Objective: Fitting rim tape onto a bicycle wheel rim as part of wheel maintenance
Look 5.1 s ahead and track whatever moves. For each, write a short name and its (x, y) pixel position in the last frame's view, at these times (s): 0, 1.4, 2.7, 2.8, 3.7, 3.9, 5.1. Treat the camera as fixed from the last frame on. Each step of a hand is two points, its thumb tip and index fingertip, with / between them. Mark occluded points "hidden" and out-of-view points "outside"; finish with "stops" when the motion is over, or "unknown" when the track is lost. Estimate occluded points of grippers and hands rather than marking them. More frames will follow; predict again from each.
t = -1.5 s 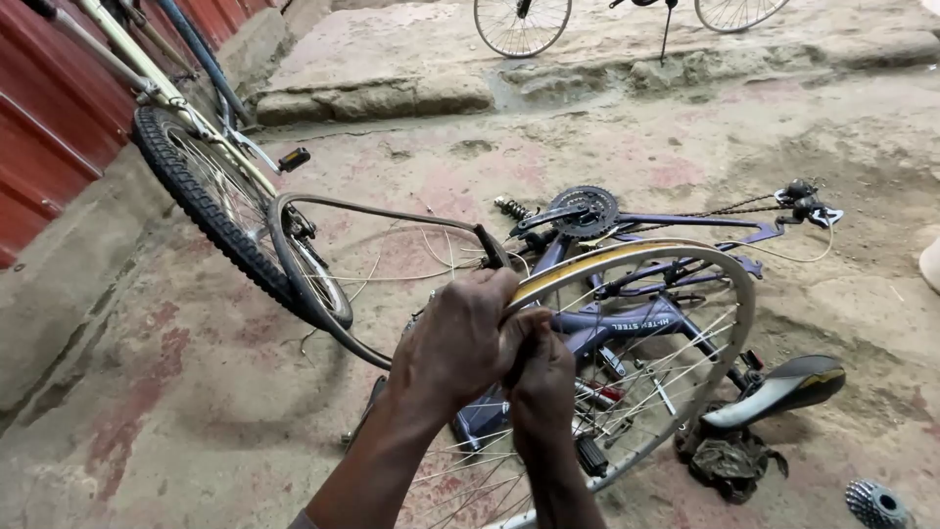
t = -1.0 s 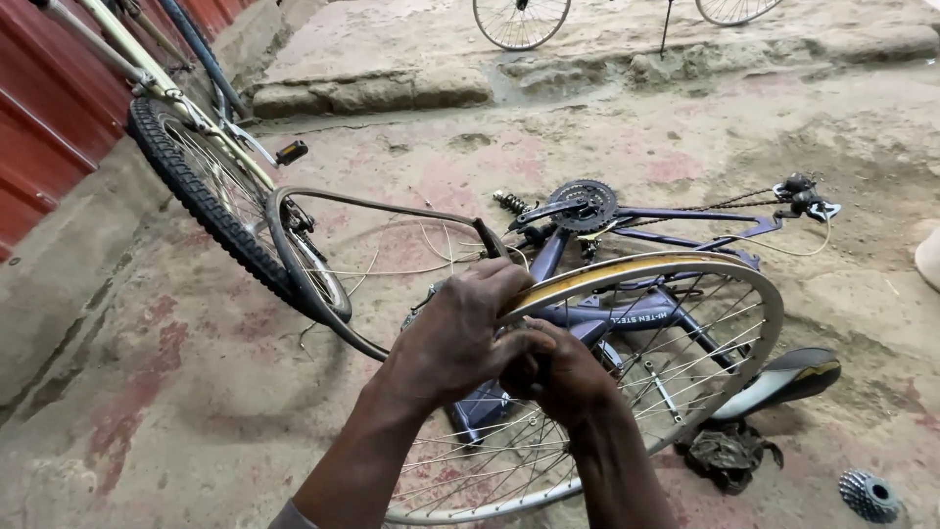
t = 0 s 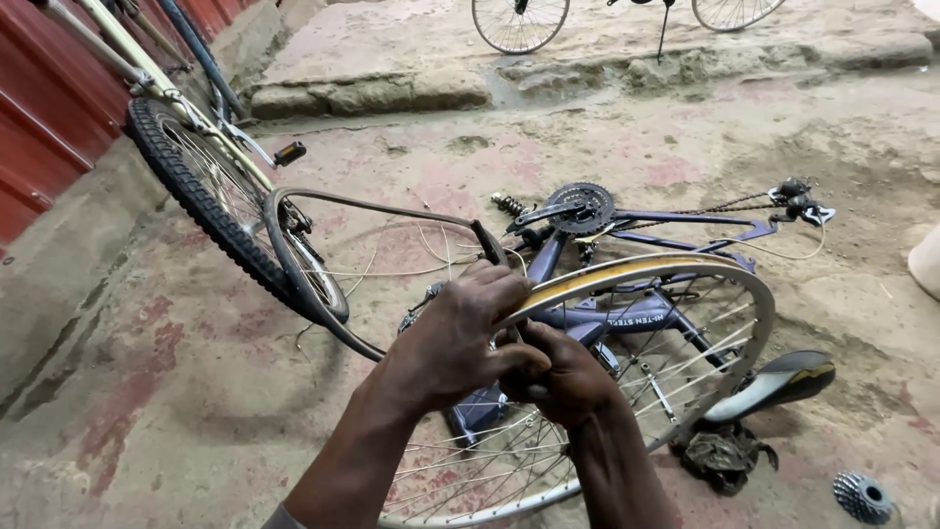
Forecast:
silver spoked bicycle wheel with yellow rim tape: (566, 388) (557, 389) (557, 392) (558, 389) (561, 393) (574, 399) (566, 407)
left hand: (546, 363)/(528, 312) (535, 312)/(508, 315) (559, 317)/(506, 310) (558, 308)/(505, 315) (527, 362)/(532, 296) (531, 364)/(519, 319) (555, 376)/(530, 313)
right hand: (519, 328)/(497, 338) (540, 327)/(504, 343) (539, 332)/(509, 340) (541, 326)/(508, 344) (527, 322)/(511, 336) (522, 328)/(501, 343) (516, 373)/(499, 390)

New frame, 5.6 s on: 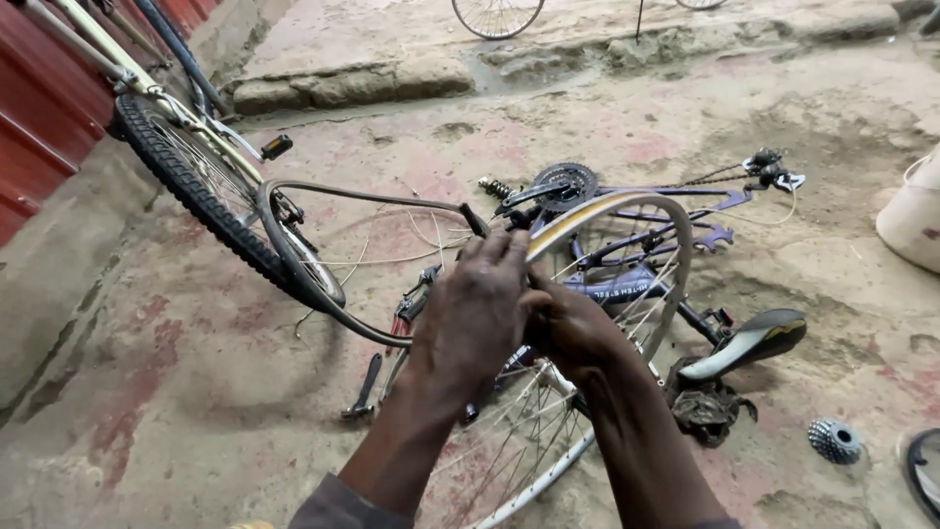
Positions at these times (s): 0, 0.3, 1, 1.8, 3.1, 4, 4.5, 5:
silver spoked bicycle wheel with yellow rim tape: (540, 367) (565, 351) (562, 343) (563, 347) (569, 344) (575, 347) (578, 346) (566, 349)
left hand: (543, 292)/(519, 239) (549, 306)/(531, 256) (565, 293)/(530, 258) (535, 322)/(544, 253) (559, 320)/(544, 265) (548, 329)/(556, 264) (553, 320)/(548, 274) (561, 314)/(541, 280)
right hand: (522, 290)/(516, 304) (525, 282)/(537, 313) (541, 308)/(520, 306) (542, 289)/(528, 319) (538, 327)/(542, 318) (554, 292)/(522, 319) (550, 297)/(523, 318) (541, 309)/(535, 294)

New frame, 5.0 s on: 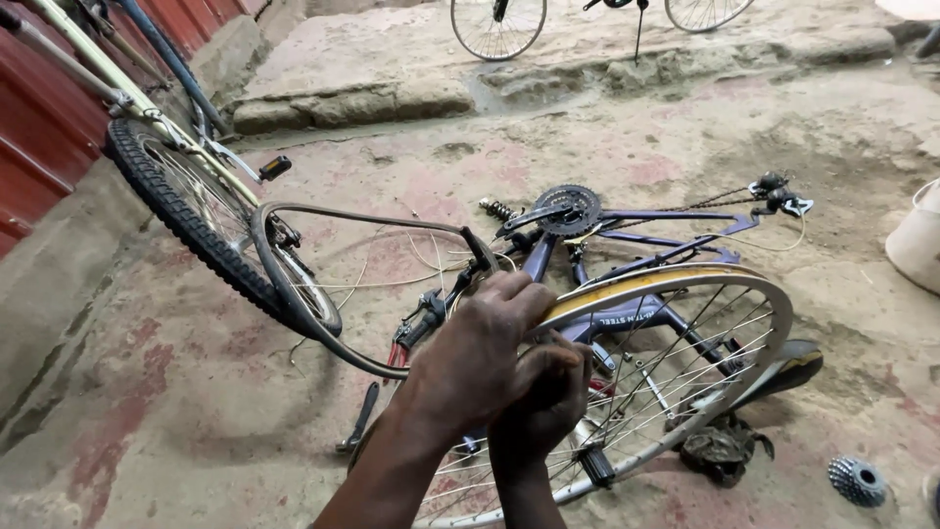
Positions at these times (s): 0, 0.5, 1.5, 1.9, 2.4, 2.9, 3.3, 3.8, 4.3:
left hand: (575, 357)/(551, 318) (570, 356)/(550, 309) (556, 354)/(548, 309) (583, 343)/(541, 321) (550, 363)/(556, 285) (563, 340)/(532, 310) (571, 342)/(539, 306) (565, 339)/(535, 307) (566, 364)/(557, 295)
right hand: (549, 347)/(542, 329) (532, 352)/(505, 342) (540, 354)/(536, 327) (552, 354)/(526, 343) (539, 330)/(512, 345) (555, 352)/(526, 339) (538, 345)/(516, 341) (561, 330)/(518, 352) (533, 315)/(526, 345)

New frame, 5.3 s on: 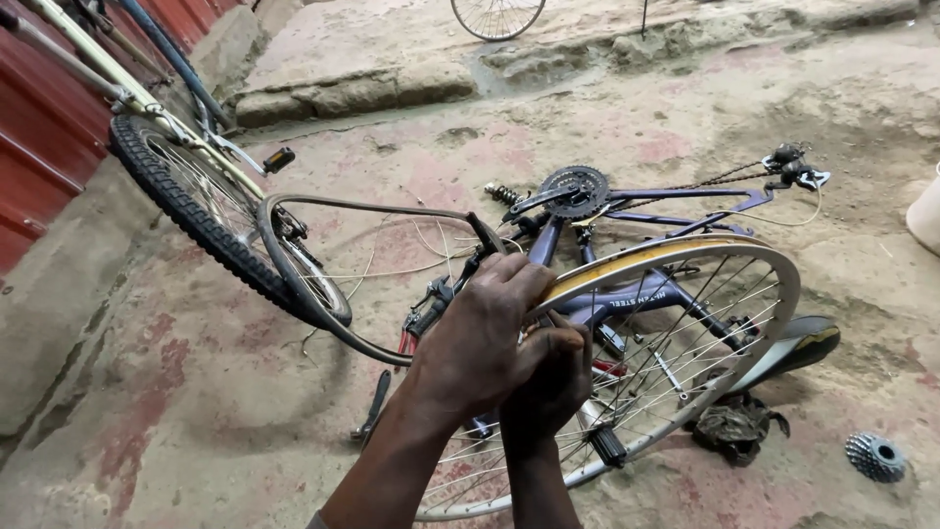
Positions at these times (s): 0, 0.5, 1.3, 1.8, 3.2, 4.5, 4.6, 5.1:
left hand: (583, 341)/(553, 296) (570, 341)/(570, 275) (578, 344)/(571, 293) (572, 356)/(586, 294) (579, 352)/(583, 283) (575, 363)/(556, 331) (580, 362)/(555, 330) (572, 311)/(532, 337)
right hand: (544, 333)/(525, 337) (547, 326)/(523, 326) (547, 346)/(551, 322) (550, 331)/(555, 355) (557, 306)/(574, 348) (581, 332)/(552, 338) (560, 350)/(544, 322) (566, 333)/(526, 351)

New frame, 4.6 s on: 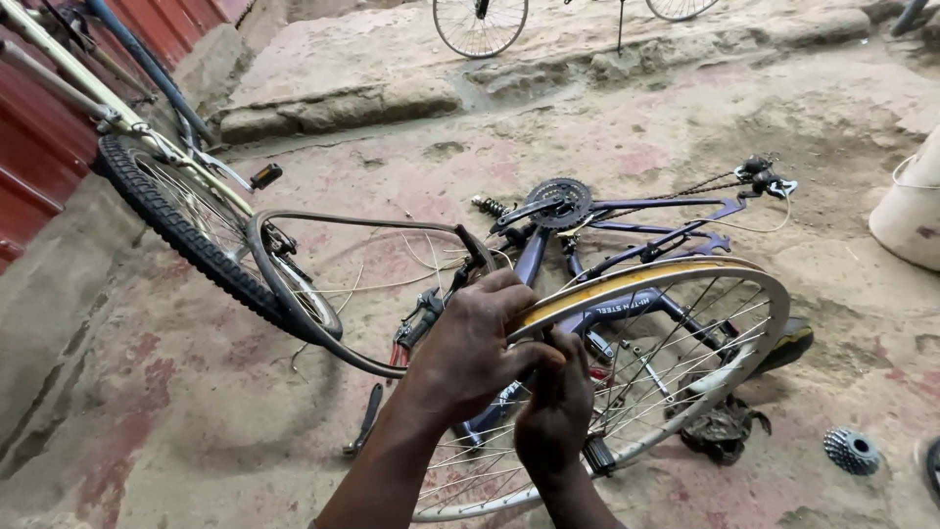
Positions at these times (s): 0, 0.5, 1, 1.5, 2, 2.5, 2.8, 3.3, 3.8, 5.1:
silver spoked bicycle wheel with yellow rim tape: (582, 386) (576, 386) (582, 384) (588, 384) (592, 390) (598, 400) (589, 400) (569, 389) (568, 376) (565, 370)
left hand: (565, 363)/(541, 333) (556, 314)/(520, 340) (565, 359)/(555, 309) (560, 362)/(545, 320) (577, 354)/(529, 340) (538, 349)/(548, 344) (532, 360)/(538, 330) (509, 294)/(508, 317) (515, 330)/(512, 302) (520, 309)/(508, 296)
right hand: (547, 353)/(531, 327) (552, 337)/(516, 356) (547, 323)/(562, 352) (570, 337)/(546, 338) (552, 353)/(518, 370) (533, 358)/(518, 362) (549, 347)/(523, 343) (592, 342)/(556, 359) (589, 342)/(557, 349) (536, 329)/(529, 332)

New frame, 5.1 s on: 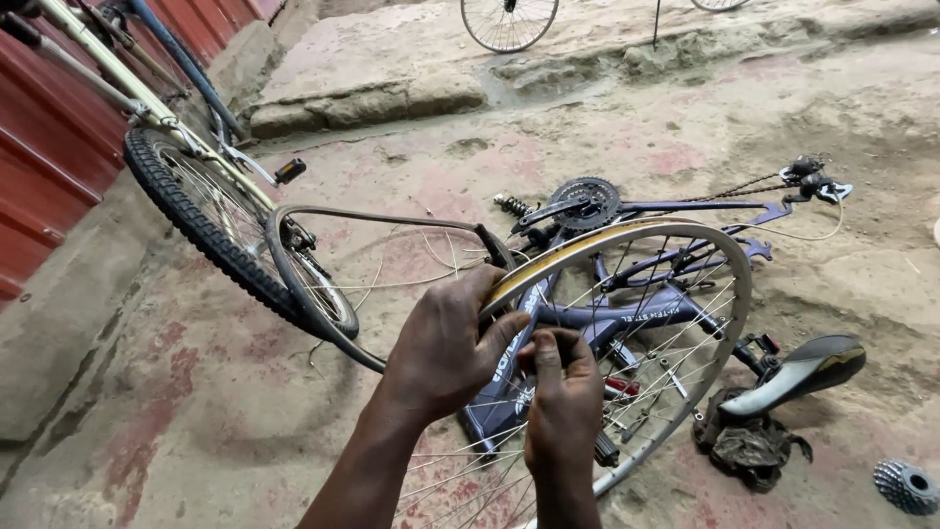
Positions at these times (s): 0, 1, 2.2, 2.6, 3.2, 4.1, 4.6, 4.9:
left hand: (519, 320)/(508, 306) (515, 340)/(529, 302) (504, 312)/(523, 286) (477, 312)/(475, 312) (486, 311)/(481, 314) (483, 307)/(485, 298) (486, 295)/(491, 290) (485, 294)/(487, 294)
right hand: (540, 340)/(533, 342) (549, 346)/(538, 334) (532, 335)/(523, 330) (514, 331)/(508, 327) (517, 332)/(510, 331) (508, 319)/(501, 317) (511, 317)/(504, 317) (525, 322)/(517, 317)

